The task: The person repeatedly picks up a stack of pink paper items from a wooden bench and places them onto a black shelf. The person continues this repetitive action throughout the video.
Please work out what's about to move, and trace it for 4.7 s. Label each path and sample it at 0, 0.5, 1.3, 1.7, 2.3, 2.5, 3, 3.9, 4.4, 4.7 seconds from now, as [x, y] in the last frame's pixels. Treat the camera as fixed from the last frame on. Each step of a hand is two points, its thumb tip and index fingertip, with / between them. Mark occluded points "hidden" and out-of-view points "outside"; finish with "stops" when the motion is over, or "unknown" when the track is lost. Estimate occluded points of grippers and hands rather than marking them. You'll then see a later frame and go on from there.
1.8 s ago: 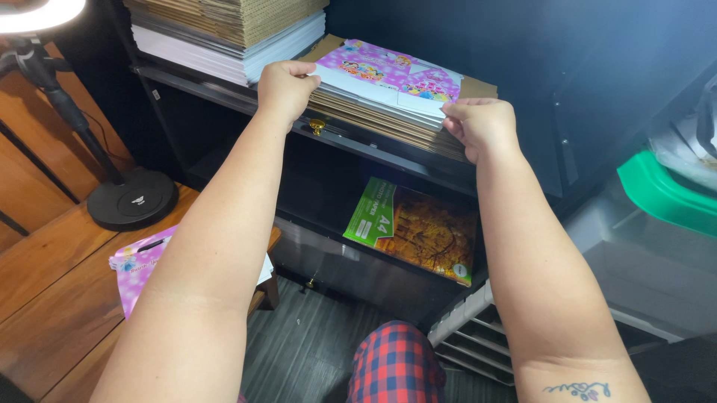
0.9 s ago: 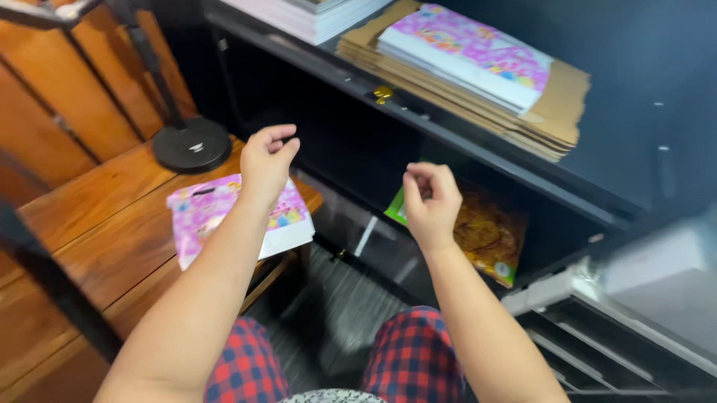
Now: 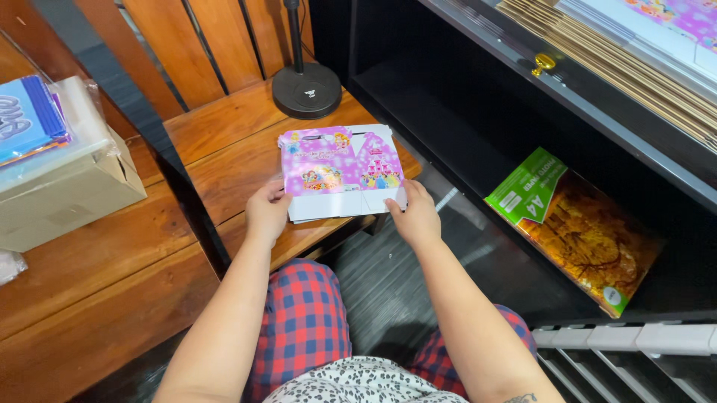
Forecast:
pink princess-print flat paper box: [342, 172] [335, 167] [337, 165] [340, 157] [366, 141] [378, 119] [523, 26] outside outside outside
left hand: [293, 194]/[286, 185] [292, 193]/[286, 183] [294, 190]/[283, 172] [289, 185]/[279, 168] [296, 162]/[287, 140] [296, 133]/[287, 110] [384, 50]/[367, 17] outside outside outside
right hand: [387, 201]/[404, 182] [386, 199]/[405, 182] [386, 198]/[406, 179] [402, 187]/[418, 170] [439, 172]/[445, 153] [459, 154]/[467, 130] [640, 97]/[656, 67] outside outside outside

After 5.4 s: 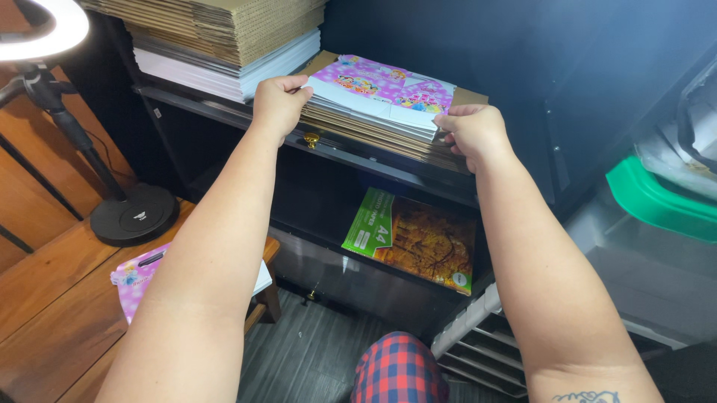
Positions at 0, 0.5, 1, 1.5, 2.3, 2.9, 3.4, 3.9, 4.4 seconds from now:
pink princess-print flat paper box: [137, 276] [137, 276] [137, 276] [137, 276] [132, 301] [122, 298] [132, 291] [136, 289] [130, 288]
left hand: [313, 89]/[308, 77] [314, 92]/[305, 81] [313, 97]/[299, 79] [188, 268]/[182, 254] [137, 338]/[113, 330] [124, 341]/[112, 322] [131, 343]/[116, 322] [131, 342]/[117, 321] [110, 333]/[105, 318]
right hand: [435, 117]/[445, 114] [435, 126]/[448, 120] [440, 118]/[466, 117] [332, 206]/[331, 193] [228, 288]/[250, 257] [230, 288]/[251, 257] [237, 278]/[248, 254] [251, 266]/[252, 260] [249, 268]/[251, 263]

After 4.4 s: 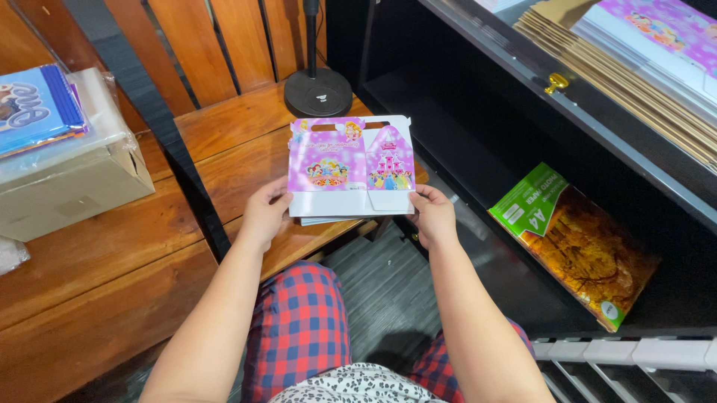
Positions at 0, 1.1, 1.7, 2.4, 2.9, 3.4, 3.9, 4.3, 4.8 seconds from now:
pink princess-print flat paper box: [351, 167] [589, 56] outside outside [698, 36] [670, 50] [671, 43] stops
left hand: [296, 193]/[293, 179] [449, 76]/[435, 42] [607, 58]/[628, 28] [659, 9]/outside [635, 20]/outside [624, 31]/[614, 9] [563, 73]/[561, 61] [345, 179]/[340, 172] [307, 193]/[298, 182]
right hand: [411, 190]/[412, 186] [710, 137]/outside outside outside outside outside outside [542, 170]/[547, 162] [376, 202]/[384, 181]

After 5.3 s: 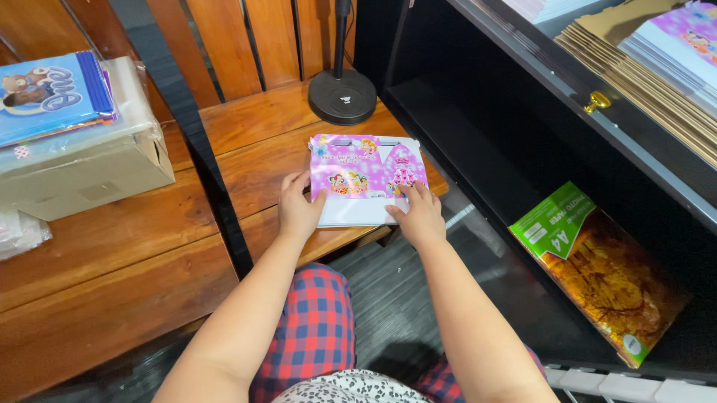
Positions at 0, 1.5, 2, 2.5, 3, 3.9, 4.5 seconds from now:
pink princess-print flat paper box: [365, 180] [364, 171] [367, 158] [427, 131] [597, 71] outside outside
left hand: [325, 191]/[309, 172] [318, 191]/[307, 168] [311, 178]/[300, 155] [348, 143]/[335, 113] [455, 68]/[446, 50] outside [694, 38]/[697, 5]
right hand: [389, 206]/[401, 188] [413, 200]/[427, 187] [432, 189]/[437, 179] [499, 177]/[500, 162] [713, 156]/[715, 139] outside outside

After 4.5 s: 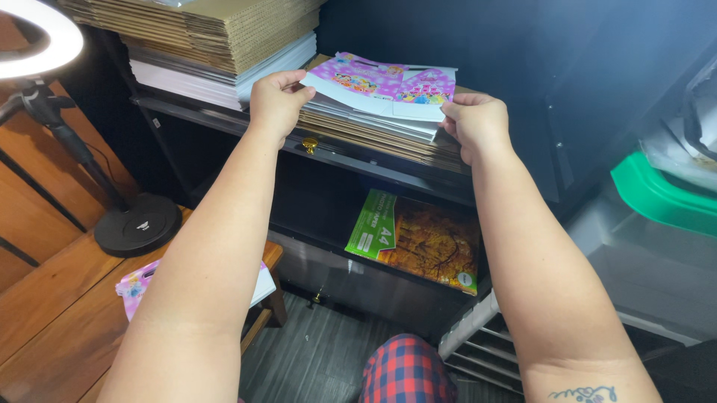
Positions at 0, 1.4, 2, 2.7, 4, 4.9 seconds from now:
pink princess-print flat paper box: [138, 287] [138, 287] [138, 287] [97, 325] [85, 325] [96, 323]
left hand: [315, 91]/[306, 73] [191, 193]/[185, 179] [139, 342]/[111, 338] [148, 343]/[117, 333] [146, 350]/[114, 337] [127, 347]/[111, 332]
right hand: [444, 101]/[450, 99] [325, 161]/[323, 153] [230, 294]/[242, 265] [226, 299]/[251, 260] [237, 283]/[247, 261] [248, 279]/[248, 261]

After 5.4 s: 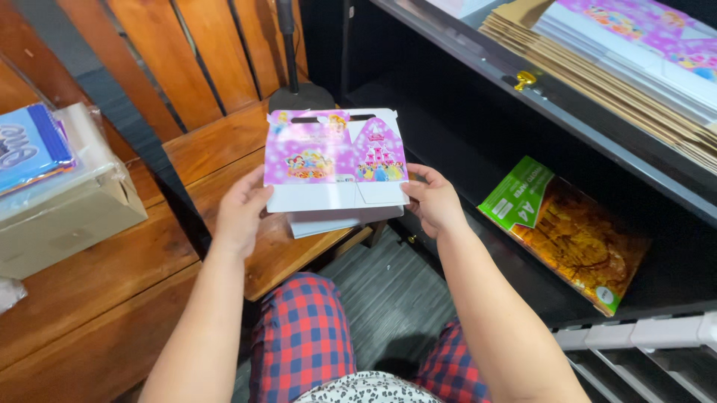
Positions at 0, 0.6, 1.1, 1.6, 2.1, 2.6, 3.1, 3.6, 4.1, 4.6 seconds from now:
pink princess-print flat paper box: [335, 160] [460, 91] [692, 30] outside [682, 13] [661, 36] [659, 35] [665, 47] [665, 47] hidden
left hand: [271, 187]/[263, 167] [358, 140]/[347, 86] [589, 68]/[595, 5] outside [575, 6]/outside [569, 20]/outside [562, 24]/[561, 2] [509, 76]/[515, 52] [276, 212]/[274, 200] [295, 219]/[278, 208]
right hand: [401, 184]/[406, 166] [571, 141]/[585, 107] outside outside outside outside outside outside [480, 162]/[484, 155] [381, 199]/[395, 182]

